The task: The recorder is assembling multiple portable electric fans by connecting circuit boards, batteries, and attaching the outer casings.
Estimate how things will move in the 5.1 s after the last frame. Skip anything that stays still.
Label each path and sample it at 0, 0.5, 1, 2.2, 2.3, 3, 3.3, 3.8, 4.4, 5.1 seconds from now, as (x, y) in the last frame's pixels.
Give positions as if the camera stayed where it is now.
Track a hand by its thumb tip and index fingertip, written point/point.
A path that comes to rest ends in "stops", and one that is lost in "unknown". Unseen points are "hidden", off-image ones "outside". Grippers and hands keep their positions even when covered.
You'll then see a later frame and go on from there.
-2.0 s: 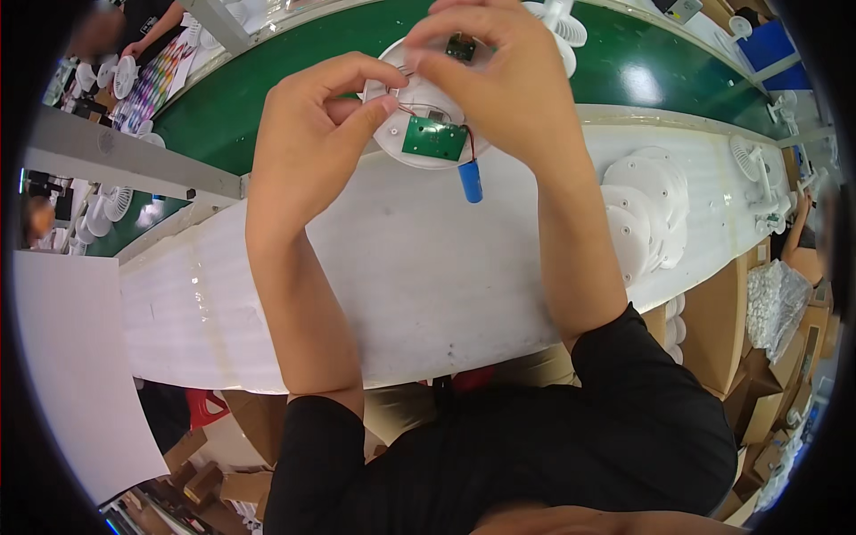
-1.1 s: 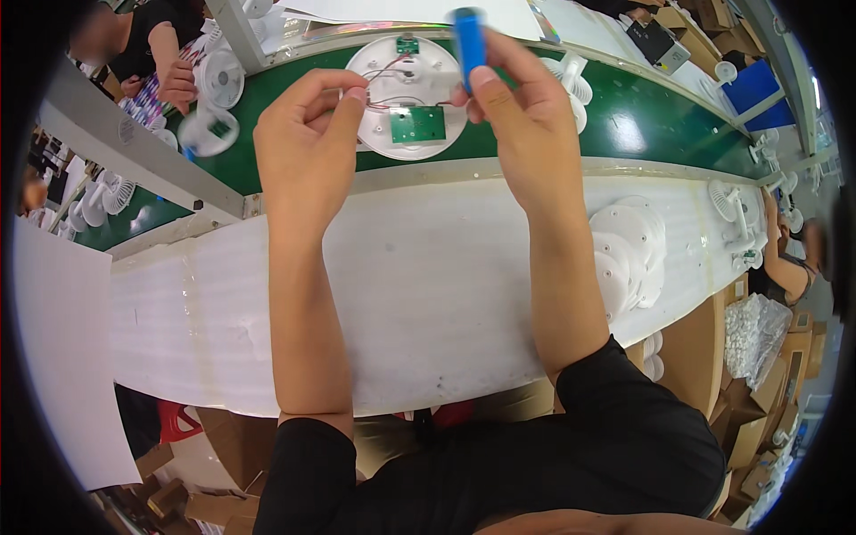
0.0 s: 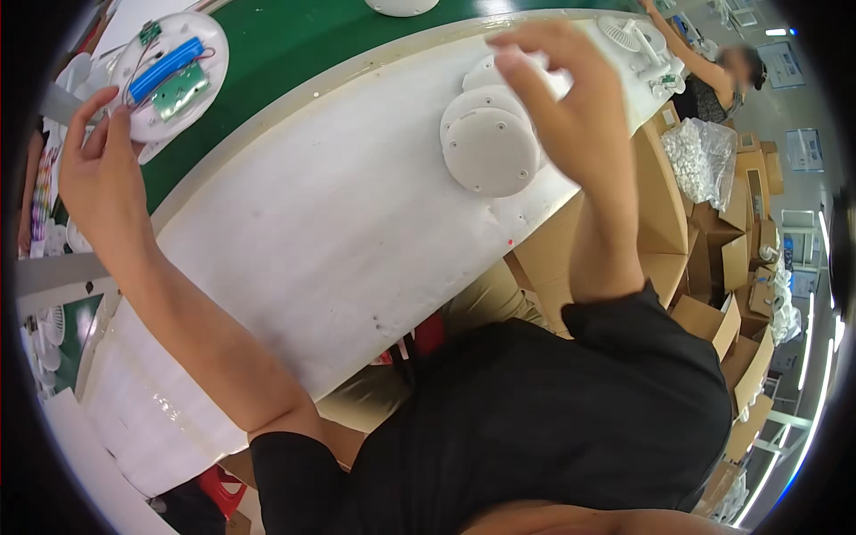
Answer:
white portable fan: (169, 78) hidden hidden hidden hidden (148, 15) (78, 176) (119, 177) (114, 133) (179, 75)
round white base cover: (491, 152) (434, 157) (187, 48) hidden hidden hidden hidden hidden hidden (58, 395)
left hand: (119, 121)/(114, 94) (136, 111)/(123, 71) (160, 96)/(152, 69) (118, 122)/(85, 54) (122, 118)/(89, 51) unknown
right hand: (494, 75)/(488, 53) (451, 157)/(434, 98) (234, 2)/outside unknown

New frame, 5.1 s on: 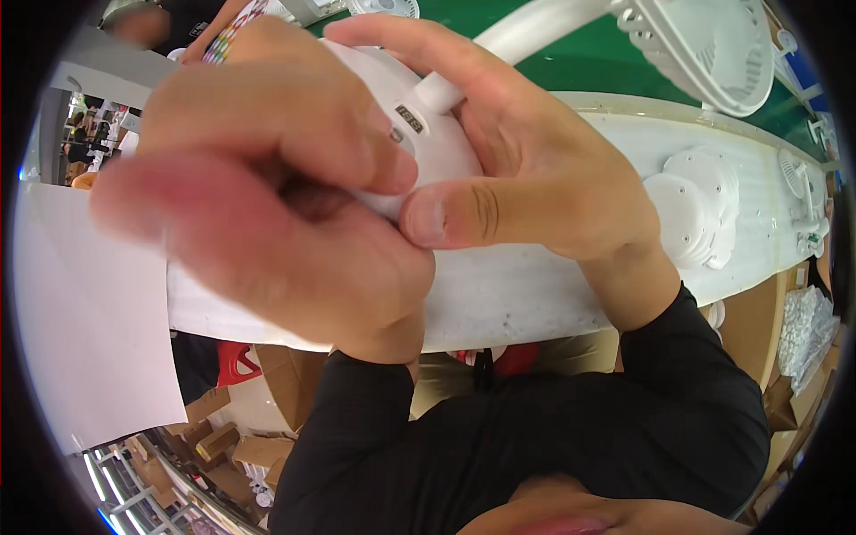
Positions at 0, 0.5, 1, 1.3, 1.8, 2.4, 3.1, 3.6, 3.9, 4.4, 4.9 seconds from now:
white portable fan: (515, 40) (522, 29) (528, 25) (517, 0) (558, 19) (487, 23) (577, 20) (599, 17) stops
round white base cover: (344, 183) (365, 189) (345, 199) (337, 166) (352, 168) (482, 60) (543, 23) (595, 0) stops
white portable fan: (383, 8) (383, 8) (383, 8) (383, 8) (383, 8) (383, 8) (383, 8) (438, 0) (427, 15) outside outside
blue cylindrical battery: hidden hidden hidden hidden hidden hidden (475, 57) (475, 76) (419, 59) (459, 26) (465, 7)
left hand: (116, 224)/(345, 109) (168, 115)/(340, 85) (133, 152)/(290, 46) (209, 61)/(348, 20) (135, 204)/(362, 12) (129, 165)/(293, 36) (307, 13)/outside (325, 8)/outside (351, 18)/(371, 18) (427, 52)/(401, 16) (411, 26)/(401, 13)
right hand: (402, 221)/(350, 60) (416, 224)/(355, 42) (432, 281)/(346, 23) (400, 215)/(359, 15) (425, 280)/outside (412, 278)/(309, 28) (544, 47)/(562, 13) (459, 43)/(448, 26) (484, 4)/outside outside (463, 65)/outside

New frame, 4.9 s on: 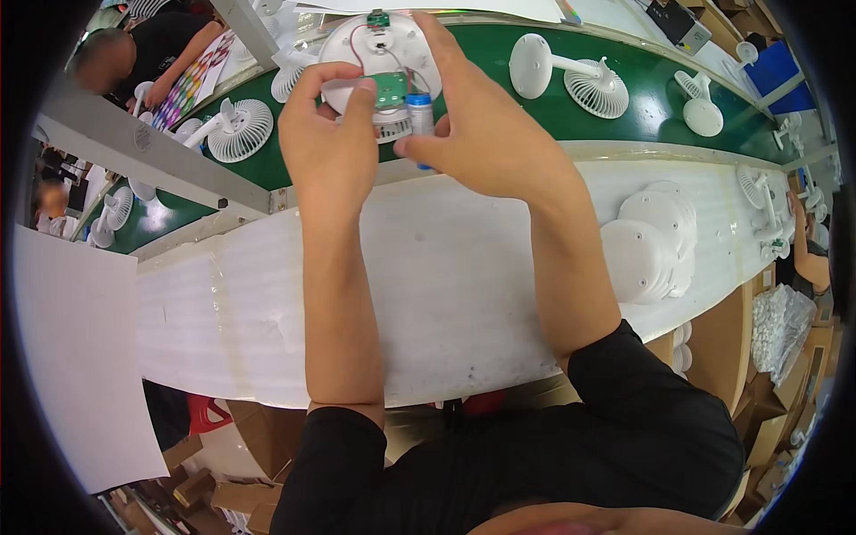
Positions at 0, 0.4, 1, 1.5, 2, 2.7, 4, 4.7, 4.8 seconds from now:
white portable fan: (381, 74) (367, 88) (448, 126) (412, 129) (394, 140) (408, 141) (376, 112) (293, 144) (348, 129)
blue cylindrical battery: (421, 127) (457, 102) (460, 192) (450, 174) (442, 190) (447, 192) (409, 76) (321, 113) (359, 114)
left hand: (368, 89)/(359, 73) (359, 105)/(370, 79) (410, 116)/(432, 77) (387, 107)/(396, 65) (421, 108)/(426, 88) (395, 97)/(390, 85) (340, 94)/(348, 81) (361, 85)/(356, 100) (357, 85)/(349, 100)
right hand: (420, 130)/(421, 52) (479, 83)/(467, 35) (452, 70)/(443, 58) (473, 93)/(450, 59) (438, 82)/(438, 74) (427, 71)/(415, 66) (439, 57)/(423, 34) (418, 76)/(418, 71) (420, 86)/(413, 79)

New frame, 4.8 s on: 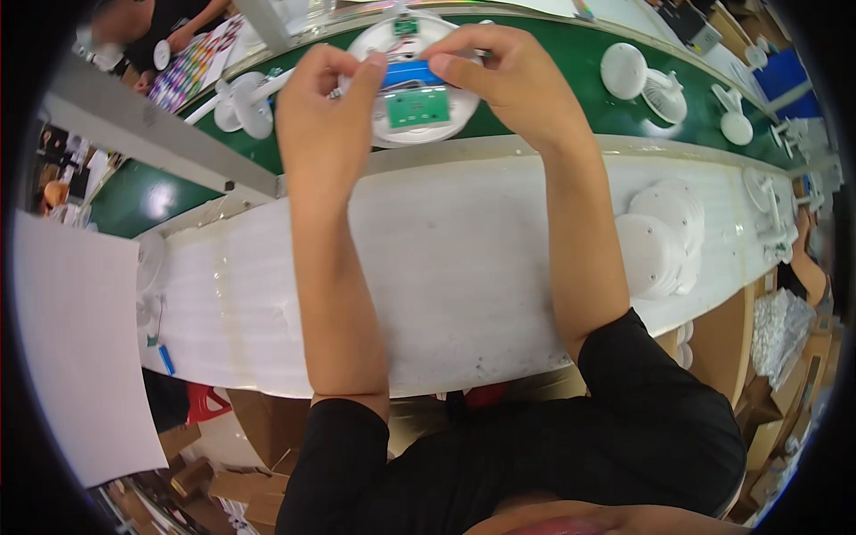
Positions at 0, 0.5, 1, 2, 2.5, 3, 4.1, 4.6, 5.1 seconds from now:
white portable fan: (412, 80) (406, 217) (407, 230) (481, 293) (442, 358) (447, 368) (389, 118) (384, 116) (374, 74)
blue cylindrical battery: (411, 74) (417, 221) (412, 233) (489, 309) (453, 375) (441, 387) (376, 91) (373, 87) (354, 37)
round white base cover: (638, 255) (638, 255) (638, 255) (638, 255) (638, 255) (638, 255) (638, 255) (638, 252) (609, 246)
white portable fan: (358, 41) (358, 41) (466, 24) (774, 217) stops
white portable fan: (265, 98) (265, 98) (265, 98) (265, 98) (325, 72) (310, 50) (734, 182) stops
left hand: (374, 66)/(366, 82) (385, 184)/(362, 177) (388, 189)/(365, 176) (497, 271)/(470, 256) (468, 333)/(441, 320) (457, 351)/(442, 331) (334, 69)/(336, 79) (313, 81)/(327, 78) (301, 60)/(296, 28)
right hand: (439, 71)/(431, 63) (472, 61)/(517, 19) (464, 54)/(510, 25) (673, 53)/(672, 15) (297, 70)/(322, 67) (259, 51)/(252, 30) (714, 306)/(712, 295) (667, 254)/(681, 230) (622, 277)/(628, 227)

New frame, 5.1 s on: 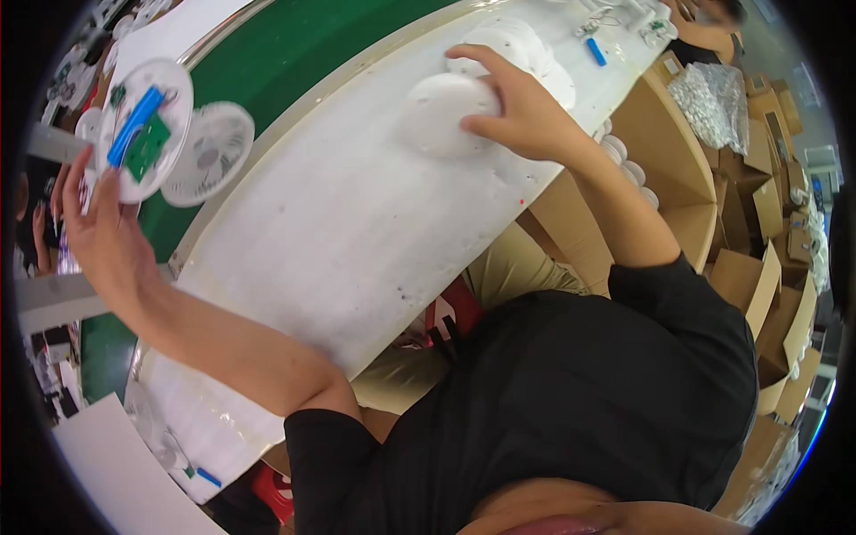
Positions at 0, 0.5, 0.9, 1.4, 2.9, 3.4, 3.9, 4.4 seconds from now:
white portable fan: (163, 138) (186, 105) (175, 111) (200, 96) (108, 67) (70, 215) (100, 203) (99, 192)
blue cylindrical battery: (134, 126) (191, 91) hidden hidden hidden hidden hidden hidden
round white base cover: (449, 115) (416, 106) (231, 68) (239, 63) (211, 152) (149, 279) hidden hidden
left hand: (111, 171)/(97, 153) (162, 134)/(143, 105) (171, 128)/(151, 101) (181, 105)/(165, 83) (165, 157)/(110, 122) (50, 337)/(68, 287) (41, 319)/(66, 259) (46, 307)/(87, 240)
right hand: (478, 132)/(453, 87) (416, 101)/(400, 58) (220, 30)/(217, 19) (223, 31)/(220, 17) (170, 143)/(121, 87) (143, 256)/(99, 226) (149, 268)/(119, 234) (150, 268)/(119, 211)

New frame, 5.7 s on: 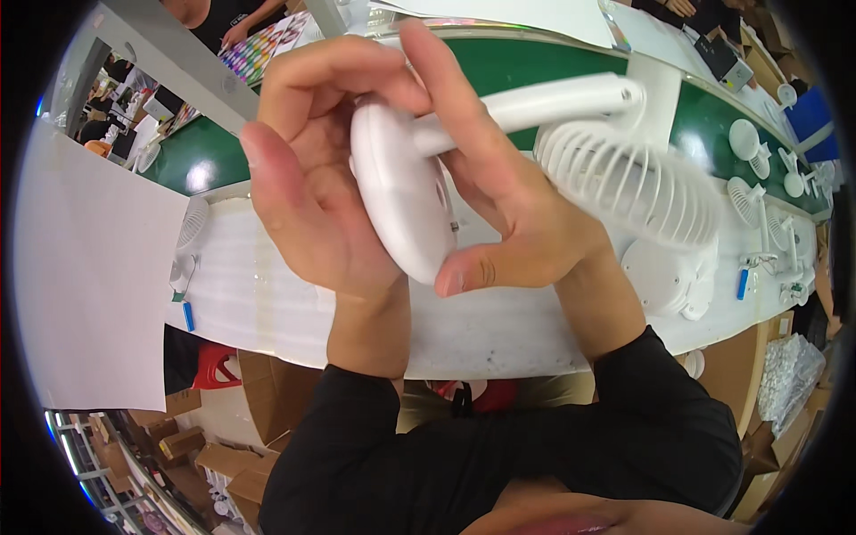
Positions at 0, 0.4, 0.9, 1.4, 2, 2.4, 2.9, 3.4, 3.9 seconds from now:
white portable fan: (522, 120) (486, 131) (476, 157) (443, 109) (620, 92) (664, 114) stops
round white base cover: (377, 207) (347, 230) (347, 243) (377, 201) (585, 93) (651, 120) stops
white portable fan: (752, 217) (752, 217) (752, 217) (752, 217) (752, 217) (752, 217) (744, 213) (747, 132) (488, 78)
left hand: (232, 148)/(388, 70) (192, 187)/(333, 78) (165, 220)/(349, 138) (219, 126)/(315, 108) (288, 69)/(317, 60) (326, 57)/(359, 57) (405, 73)/(430, 83) (418, 82)/(442, 83) (452, 77)/(423, 8)
right hand: (429, 292)/(408, 37) (420, 286)/(402, 46) (409, 262)/(350, 92) (402, 236)/(349, 108) (601, 100)/(609, 80) (773, 199)/(779, 176) (756, 253)/(759, 237) (770, 134)/(772, 112) (545, 80)/(541, 22)

